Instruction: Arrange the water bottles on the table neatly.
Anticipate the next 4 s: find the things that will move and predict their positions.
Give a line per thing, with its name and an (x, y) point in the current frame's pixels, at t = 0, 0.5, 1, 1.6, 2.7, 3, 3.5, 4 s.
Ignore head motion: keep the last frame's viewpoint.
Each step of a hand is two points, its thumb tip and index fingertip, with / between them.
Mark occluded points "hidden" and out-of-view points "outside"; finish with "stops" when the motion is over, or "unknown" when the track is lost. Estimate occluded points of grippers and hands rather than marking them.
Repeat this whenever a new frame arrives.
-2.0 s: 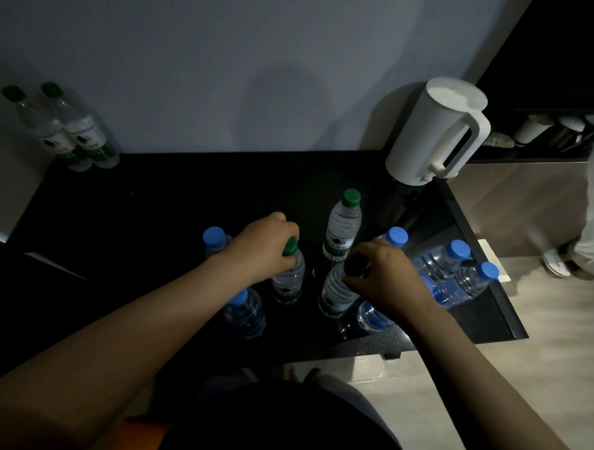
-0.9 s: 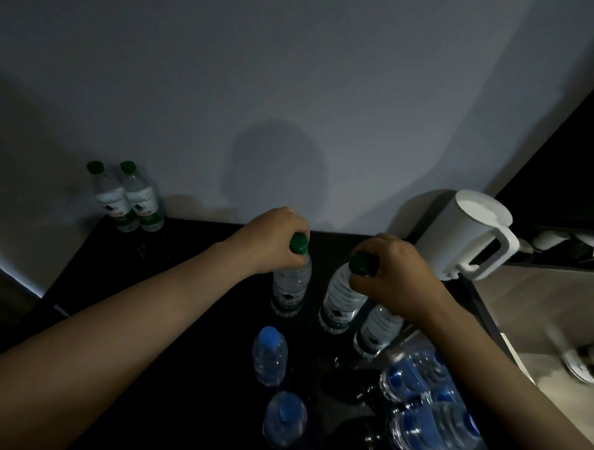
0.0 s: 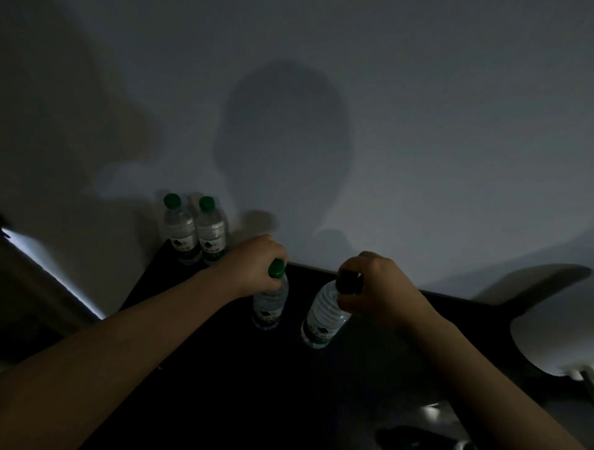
green-capped water bottle: (270, 298) (254, 263) (247, 248) stops
green-capped water bottle: (328, 313) (298, 288) (288, 283) (286, 278) (279, 260) (273, 250) (271, 250) (267, 250)
left hand: (278, 281)/(279, 269) (251, 240)/(248, 233) (246, 224)/(243, 217) (243, 221)/(240, 213) (242, 217)/(238, 214) (240, 216)/(238, 215) (239, 216)/(239, 214) (244, 215)/(238, 208)
right hand: (338, 292)/(339, 277) (302, 262)/(301, 252) (288, 257)/(287, 246) (284, 252)/(284, 241) (274, 233)/(275, 227) (270, 225)/(271, 219) (268, 225)/(268, 217) (279, 230)/(285, 210)

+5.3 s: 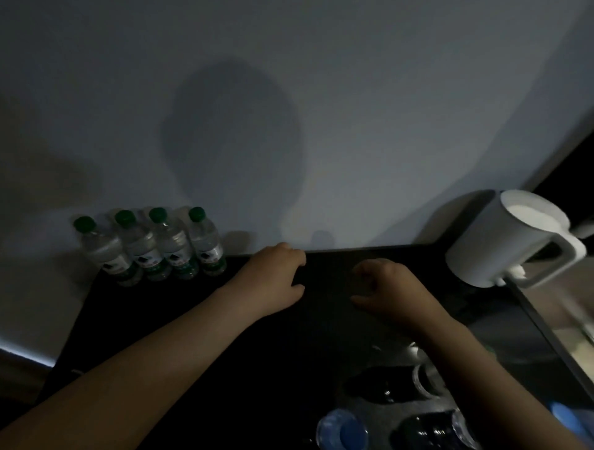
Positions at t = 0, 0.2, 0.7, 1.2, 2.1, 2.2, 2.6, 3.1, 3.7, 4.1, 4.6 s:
green-capped water bottle: (432, 376) (432, 376) (432, 376) (445, 370) (434, 365) (434, 367) (407, 375) (348, 314) (260, 283) (243, 254) (239, 244)
blue-capped water bottle: (467, 430) (467, 430) (467, 430) (467, 430) outside outside outside (463, 399) (331, 309) (292, 278) (282, 266)
left hand: (308, 283)/(309, 258) (348, 305)/(351, 277) (461, 363)/(459, 329) (519, 384)/(516, 363) (490, 366)/(492, 352) (488, 373)/(489, 359) (468, 372)/(470, 355) (378, 299)/(383, 282) (262, 259)/(266, 248) (240, 230)/(244, 220) (235, 220)/(239, 215)
right hand: (349, 297)/(348, 265) (396, 324)/(394, 293) (533, 419)/(527, 386) outside outside outside outside (467, 376)/(464, 360) (335, 289)/(334, 273) (296, 261)/(295, 249) (284, 249)/(283, 239)

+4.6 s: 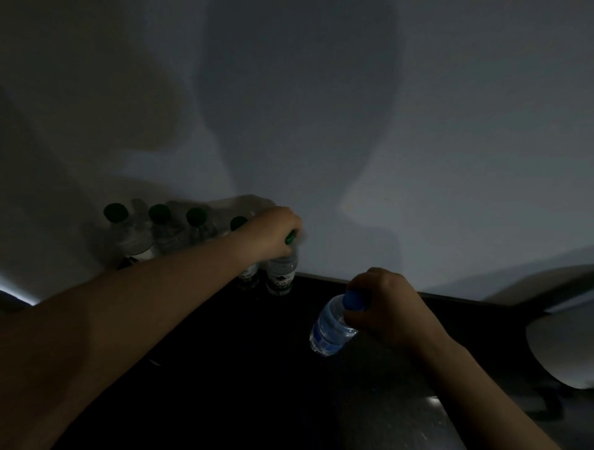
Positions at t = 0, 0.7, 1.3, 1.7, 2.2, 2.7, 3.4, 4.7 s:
blue-capped water bottle: (335, 325) (329, 289) (315, 265) (313, 267) (311, 267) (323, 269) stops
left hand: (286, 245)/(292, 239) (282, 245)/(288, 236) (285, 246)/(285, 239) (284, 245)/(289, 237) (285, 246)/(289, 234) (289, 245)/(295, 229) (382, 416)/(392, 380) outside
right hand: (345, 307)/(344, 290) (338, 266)/(336, 250) (315, 231)/(335, 231) (313, 237)/(332, 235) (313, 237)/(330, 239) (338, 273)/(352, 258) outside/(449, 429) outside

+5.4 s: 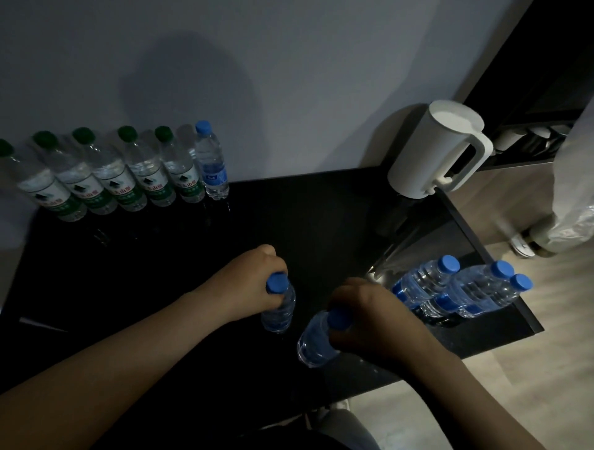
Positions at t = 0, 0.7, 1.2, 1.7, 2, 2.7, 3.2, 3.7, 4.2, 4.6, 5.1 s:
blue-capped water bottle: (278, 304) (264, 207) (250, 183) (247, 158) (245, 155) (245, 156) (244, 157) (244, 158) (244, 156) (245, 157) (250, 159)
blue-capped water bottle: (320, 339) (331, 225) (316, 190) (304, 175) (300, 172) (291, 169) (282, 157) (275, 157) stops
left hand: (284, 298)/(287, 285) (269, 186)/(264, 179) (253, 156)/(237, 149) (251, 134)/(238, 129) (251, 129)/(237, 125) (251, 135)/(238, 128) (251, 137)/(237, 129) (252, 137)/(239, 130) (251, 136)/(238, 128) (252, 133)/(240, 128) (272, 144)/(259, 136)
right hand: (328, 330)/(321, 306) (335, 200)/(334, 181) (318, 158)/(318, 148) (305, 149)/(305, 139) (300, 147)/(300, 137) (290, 143)/(289, 132) (277, 127)/(282, 119) (269, 127)/(277, 123) (269, 126)/(276, 123) (282, 138)/(289, 127) (338, 182)/(336, 172)

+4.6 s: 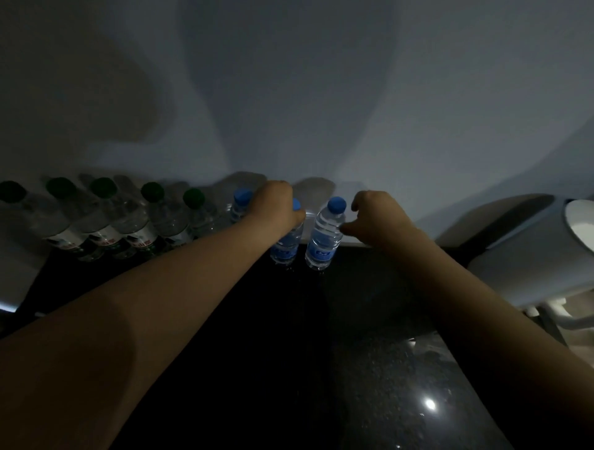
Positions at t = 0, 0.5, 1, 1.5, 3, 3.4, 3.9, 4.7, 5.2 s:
blue-capped water bottle: (287, 237) (277, 223) stops
blue-capped water bottle: outside outside outside outside outside (450, 374) (387, 290) (367, 241) (355, 240)
blue-capped water bottle: outside outside outside outside outside (539, 434) (471, 337) (441, 285) (425, 265)
left hand: (302, 210)/(288, 201) (325, 248)/(311, 232) outside/(472, 405) outside outside (560, 407)/(533, 386) (436, 287)/(440, 274) (397, 225)/(404, 218) (384, 222)/(388, 214)
right hand: (340, 224)/(352, 208) (411, 323)/(411, 301) outside outside outside outside (530, 336)/(528, 315) (474, 263)/(474, 252) (451, 240)/(454, 232)

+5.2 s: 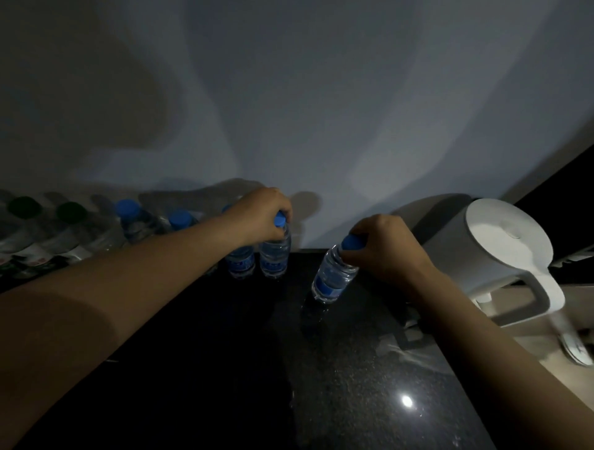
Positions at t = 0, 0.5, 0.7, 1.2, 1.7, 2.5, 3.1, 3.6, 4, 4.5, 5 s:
blue-capped water bottle: (335, 272) (319, 248) (316, 242) (308, 244) stops
blue-capped water bottle: outside outside outside outside outside outside outside outside outside (415, 339) (365, 274)
left hand: (282, 231)/(288, 221) (278, 229)/(286, 221) (278, 229)/(287, 221) (277, 228)/(286, 216) (278, 229)/(286, 216) (310, 284)/(318, 263) outside outside outside (329, 412)/(334, 379) (295, 347)/(297, 323)
right hand: (342, 247)/(349, 239) (320, 218)/(342, 218) (314, 211)/(336, 211) (305, 209)/(325, 214) (307, 212)/(328, 214) (414, 364)/(421, 348) outside outside outside (447, 343)/(463, 336) (382, 267)/(377, 252)

